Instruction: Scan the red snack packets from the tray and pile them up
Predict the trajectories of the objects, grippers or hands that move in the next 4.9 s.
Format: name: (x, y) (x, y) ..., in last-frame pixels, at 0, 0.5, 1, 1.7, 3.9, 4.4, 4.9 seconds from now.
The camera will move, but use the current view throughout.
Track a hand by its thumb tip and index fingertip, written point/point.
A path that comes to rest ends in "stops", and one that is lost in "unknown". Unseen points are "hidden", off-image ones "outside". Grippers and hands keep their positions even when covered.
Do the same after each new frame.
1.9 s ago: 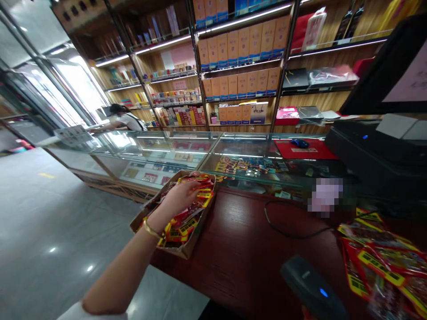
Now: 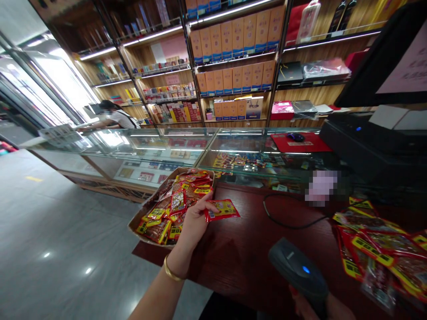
dark grey barcode scanner: hidden hidden (283, 266) (316, 274) hidden (306, 272) (299, 271)
small square red snack packet: (222, 210) (223, 202) (222, 201) (274, 213) hidden hidden hidden
clear packet with dark red snack: hidden hidden hidden hidden (224, 218) (237, 230) (241, 226)
left hand: (216, 213)/(217, 213) (216, 208)/(219, 198) (224, 208)/(222, 202) (274, 219)/(274, 211) (205, 221)/(214, 214) (226, 238)/(231, 222) (238, 236)/(240, 229)

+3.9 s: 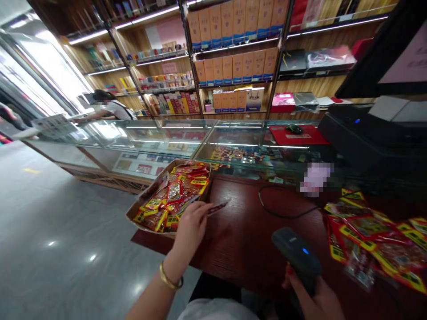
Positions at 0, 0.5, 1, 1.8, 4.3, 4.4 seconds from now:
clear packet with dark red snack: (218, 207) (230, 219) (234, 215) (235, 218) (333, 230) (333, 230)
small square red snack packet: (175, 191) (175, 191) (175, 191) (175, 191) (175, 183) (189, 184)
left hand: (200, 211)/(209, 204) (221, 226)/(226, 212) (232, 224)/(234, 219) (233, 222)/(233, 211) (182, 190)/(174, 177) (194, 189)/(189, 180)

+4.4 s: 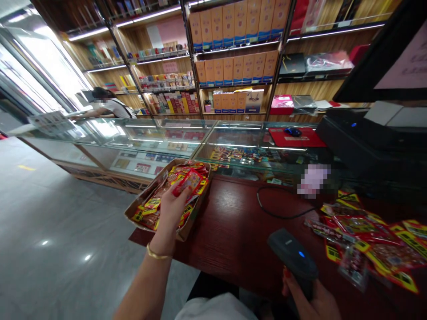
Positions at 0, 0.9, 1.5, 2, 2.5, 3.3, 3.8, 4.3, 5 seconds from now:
dark grey barcode scanner: hidden (288, 261) (330, 280) (391, 312) outside (298, 253) (297, 256) (297, 258) (283, 269)
small square red snack packet: (189, 183) (243, 207) (304, 220) (389, 226) hidden hidden hidden hidden outside
long red and yellow snack packet: hidden hidden hidden hidden hidden hidden (181, 195) (177, 195) (248, 213)
left hand: (194, 188)/(189, 179) (244, 213)/(238, 208) (294, 220)/(291, 214) (378, 237)/(385, 224) outside (179, 194)/(182, 189) (184, 202)/(176, 191) (175, 203)/(173, 200) (247, 217)/(253, 216)

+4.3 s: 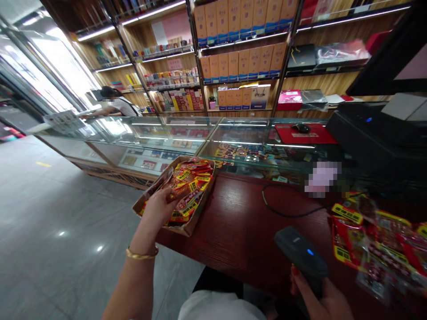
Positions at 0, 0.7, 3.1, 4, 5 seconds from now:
dark grey barcode scanner: (302, 255) (287, 266) (301, 260) (308, 266) hidden
long red and yellow snack packet: (181, 191) (253, 210) (389, 224) (389, 224) hidden
clear packet with dark red snack: hidden hidden (201, 189) (250, 217) (390, 232)
left hand: (179, 199)/(177, 196) (251, 214)/(257, 212) (205, 201)/(210, 192) (248, 225)/(253, 213) (254, 194)/(258, 185)
right hand: (292, 272)/(292, 283) (288, 283)/(284, 278) (289, 273)/(291, 287) (299, 278)/(303, 296) unknown

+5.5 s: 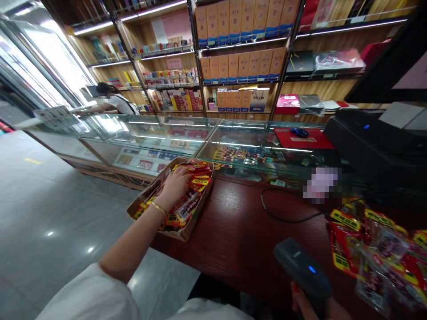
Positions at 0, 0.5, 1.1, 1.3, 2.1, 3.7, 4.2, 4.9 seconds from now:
dark grey barcode scanner: hidden (314, 274) (307, 278) (300, 276) (306, 272) (376, 319) (346, 300) (312, 278)
long red and yellow snack packet: (189, 179) (221, 202) (242, 213) (237, 213) (244, 225) (403, 245) stops
clear packet with dark red snack: (187, 207) (187, 207) (187, 207) (187, 207) (187, 207) hidden (186, 207) (239, 209)
left hand: (187, 185)/(193, 178) (216, 198)/(216, 200) (244, 210)/(250, 218) (242, 206)/(257, 218) (248, 222)/(261, 234) (392, 244)/(377, 222) (190, 204)/(187, 203) (238, 209)/(244, 203)

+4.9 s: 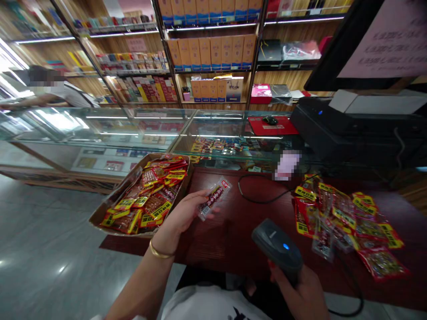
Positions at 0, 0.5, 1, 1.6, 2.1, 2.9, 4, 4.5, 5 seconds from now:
dark grey barcode scanner: (278, 248) (257, 251) (268, 251) (275, 250) (274, 249) (322, 264) (281, 245) (268, 243) (272, 242)
clear packet with dark red snack: (214, 199) (221, 203) (240, 205) (250, 206) (249, 207) (321, 186) hidden hidden hidden
long red and yellow snack packet: hidden hidden hidden hidden hidden hidden hidden (159, 209) (170, 186)
left hand: (212, 199)/(219, 193) (224, 203)/(227, 197) (242, 205)/(244, 199) (254, 207)/(255, 201) (251, 207)/(253, 203) (312, 187)/(320, 184) (200, 193)/(203, 186) (157, 217)/(164, 203) (139, 178)/(150, 185)
right hand: (271, 260)/(274, 275) (257, 266)/(254, 258) (269, 267)/(263, 252) (279, 268)/(272, 253) (277, 264)/(271, 253) (317, 274)/(313, 288) (275, 260)/(278, 272) (261, 262)/(263, 263) (265, 262)/(268, 268)

